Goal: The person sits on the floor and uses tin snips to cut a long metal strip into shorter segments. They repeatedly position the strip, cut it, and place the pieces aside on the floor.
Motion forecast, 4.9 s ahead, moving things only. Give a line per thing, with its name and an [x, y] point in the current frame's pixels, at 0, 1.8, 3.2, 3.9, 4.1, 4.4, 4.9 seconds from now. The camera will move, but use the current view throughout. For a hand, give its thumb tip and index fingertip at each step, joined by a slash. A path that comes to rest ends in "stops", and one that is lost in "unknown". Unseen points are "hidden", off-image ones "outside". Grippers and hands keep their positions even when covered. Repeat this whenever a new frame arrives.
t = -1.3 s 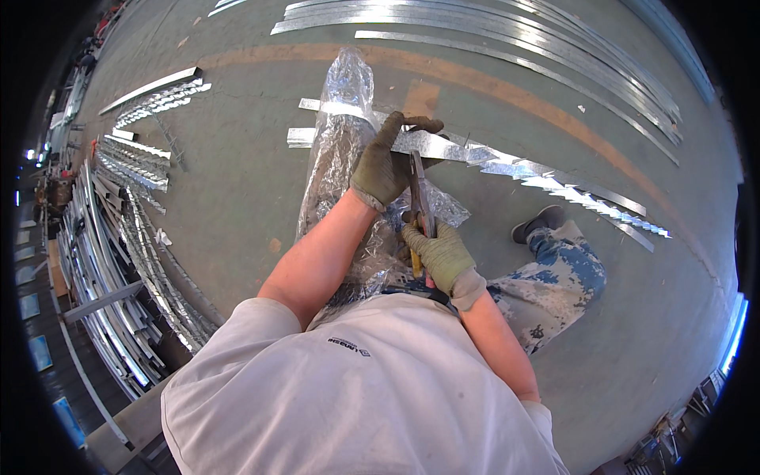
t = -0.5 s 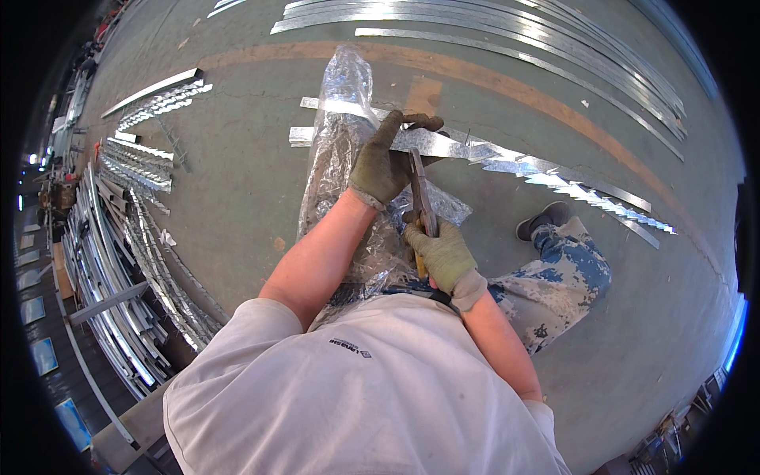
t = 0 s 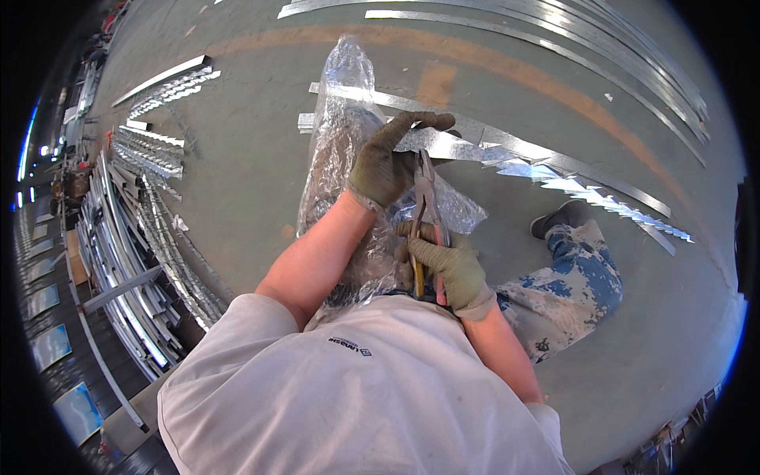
pliers with red and yellow handles: [427, 214] [447, 197] [460, 223] hidden hidden hidden [474, 222]
spiked metal strip: [528, 164] [536, 171] [560, 174] [528, 172] [526, 173] [560, 194] [578, 173]
left hand: [414, 123]/[439, 119] [410, 102]/[441, 103] [384, 122]/[410, 109] [427, 110]/[447, 105] [422, 110]/[443, 104] [428, 110]/[454, 106] [363, 83]/[425, 65]
right hand: [412, 242]/[401, 231] [418, 236]/[410, 219] [466, 203]/[465, 210] [499, 189]/[486, 188] [541, 179]/[525, 174] [580, 189]/[558, 172] [619, 185]/[617, 168]

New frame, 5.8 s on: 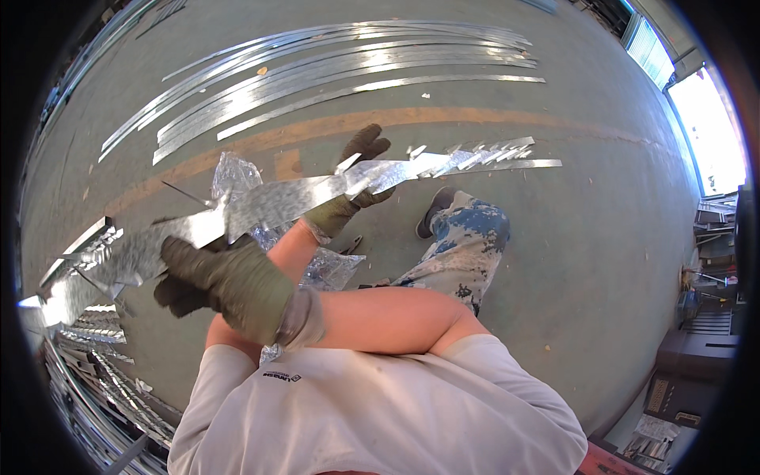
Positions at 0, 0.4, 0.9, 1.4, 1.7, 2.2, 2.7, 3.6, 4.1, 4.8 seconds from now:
spiked metal strip: [279, 199] [258, 186] [258, 117] [222, 98] [203, 132] [251, 130] [267, 88] [309, 87] [325, 79] [227, 179]
left hand: [387, 188]/[376, 132] [389, 163]/[385, 132] [180, 116]/[207, 102] [101, 140]/[130, 123] [78, 193]/[103, 155] [133, 204]/[152, 187] [145, 230]/[179, 208] [153, 200]/[174, 174] [156, 209]/[176, 194] [151, 224]/[171, 221]
right hand: [168, 235]/[165, 255] [148, 292]/[147, 300] [425, 164]/[442, 145] [420, 136]/[424, 127] [402, 128]/[402, 119] [353, 89]/[364, 79] [200, 95]/[214, 76] [206, 51]/[174, 16] unknown

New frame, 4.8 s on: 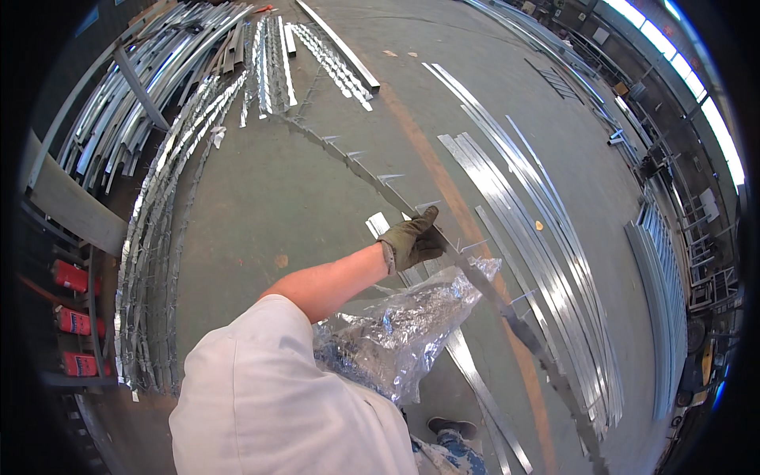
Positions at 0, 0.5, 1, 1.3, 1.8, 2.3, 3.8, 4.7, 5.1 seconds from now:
spiked metal strip: [475, 275] [485, 158] [349, 73] stops
flat metal strip: [461, 356] [461, 356] [461, 356] [461, 356] [461, 356] [461, 356] [440, 354] [541, 277] [478, 251]
left hand: [432, 208]/[436, 229] [399, 54]/[408, 68] [332, 247]/[330, 253] [345, 290]/[342, 296] [378, 279]/[374, 283] [391, 268]/[389, 267] [412, 290]/[416, 284] [552, 262]/[552, 245] [517, 333]/[513, 309]
right hand: outside [588, 353]/[580, 361] [448, 273]/[451, 265] [488, 302]/[493, 294] [498, 357]/[506, 352] [453, 385]/[456, 383] [409, 387]/[407, 390] [463, 392]/[457, 384] [529, 431]/[531, 412]

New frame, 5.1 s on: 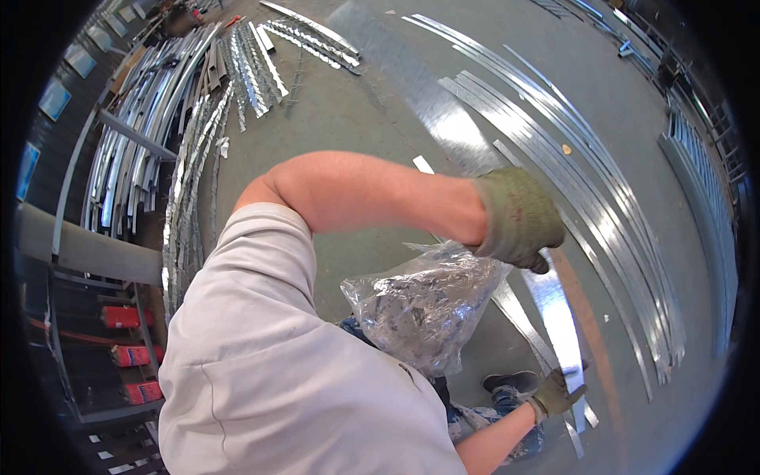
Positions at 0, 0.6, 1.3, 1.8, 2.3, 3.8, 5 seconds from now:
flat metal strip: [499, 184] [462, 211] [447, 258] [432, 266] [434, 268] [533, 308] [499, 242]
left hand: [538, 269]/[529, 238] [512, 319]/[544, 294] [411, 243]/[434, 230] [351, 189]/[366, 178] [357, 208]/[372, 180] [492, 304]/[508, 275] [496, 310]/[519, 279]
right hand: [585, 383]/[586, 360] [570, 356]/[577, 333] [571, 417]/[577, 392] [584, 394]/[591, 371] [526, 302]/[525, 284] [453, 355]/[455, 352] [426, 312]/[424, 313]

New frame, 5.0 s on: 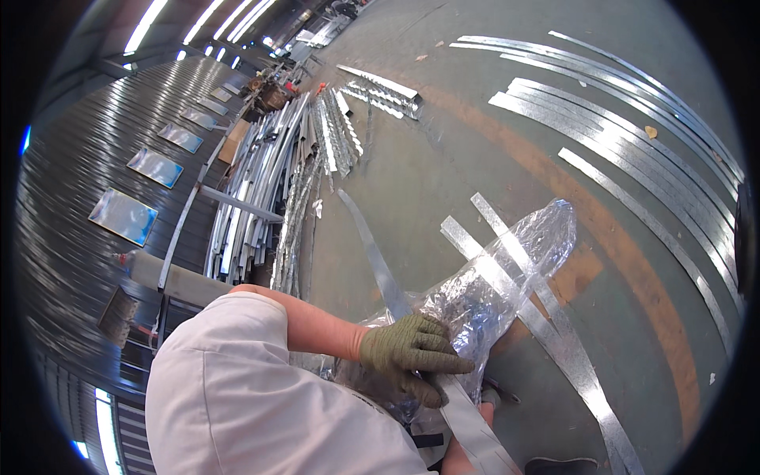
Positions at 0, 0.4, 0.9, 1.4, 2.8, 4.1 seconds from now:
pliers with red and yellow handles: [499, 393] [499, 393] [512, 427] outside outside outside
flat metal strip: [401, 311] [400, 314] [347, 308] [303, 310] [334, 361] [395, 348]
left hand: [435, 400]/[471, 366] [435, 401]/[472, 366] [412, 398]/[449, 366] [387, 410]/[398, 380] outside [446, 461]/[488, 418]
right hand: [487, 372]/[485, 374] [505, 378]/[504, 379] [534, 407]/[532, 409] outside [333, 463]/[352, 462] outside

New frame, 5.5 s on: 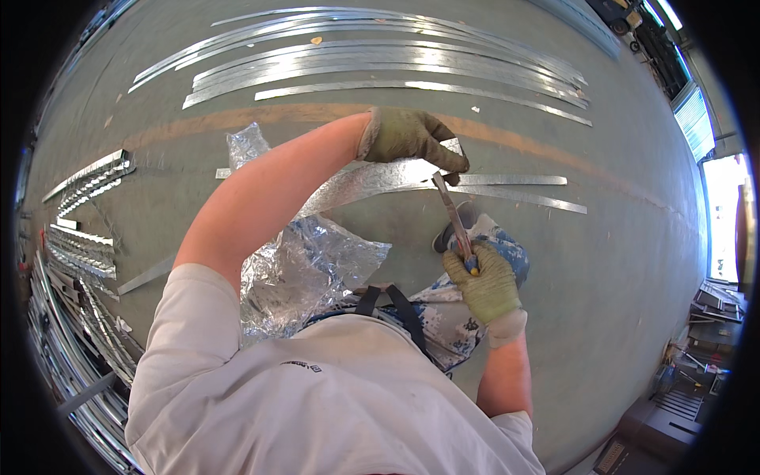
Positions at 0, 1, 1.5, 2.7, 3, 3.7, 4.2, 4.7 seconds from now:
pliers with red and yellow handles: [457, 226] [460, 231] [461, 233] [458, 236] [452, 240] [453, 239] [461, 242] [473, 242]
flat metal strip: [321, 198] [333, 197] [339, 197] [339, 201] [347, 201] [333, 207] [324, 209] [321, 212]
left hand: [463, 168]/[454, 162] [468, 171]/[467, 176] [467, 176]/[467, 179] [469, 179]/[469, 186] [467, 184]/[467, 190] [443, 178]/[450, 177] [420, 209]/[440, 200] [419, 215]/[444, 203]
right hand: [444, 257]/[458, 260] [453, 268]/[461, 268] [456, 268]/[461, 266] [456, 276]/[457, 283] [455, 283]/[452, 295] [459, 288]/[456, 301] [448, 293]/[441, 289] [453, 282]/[453, 271]

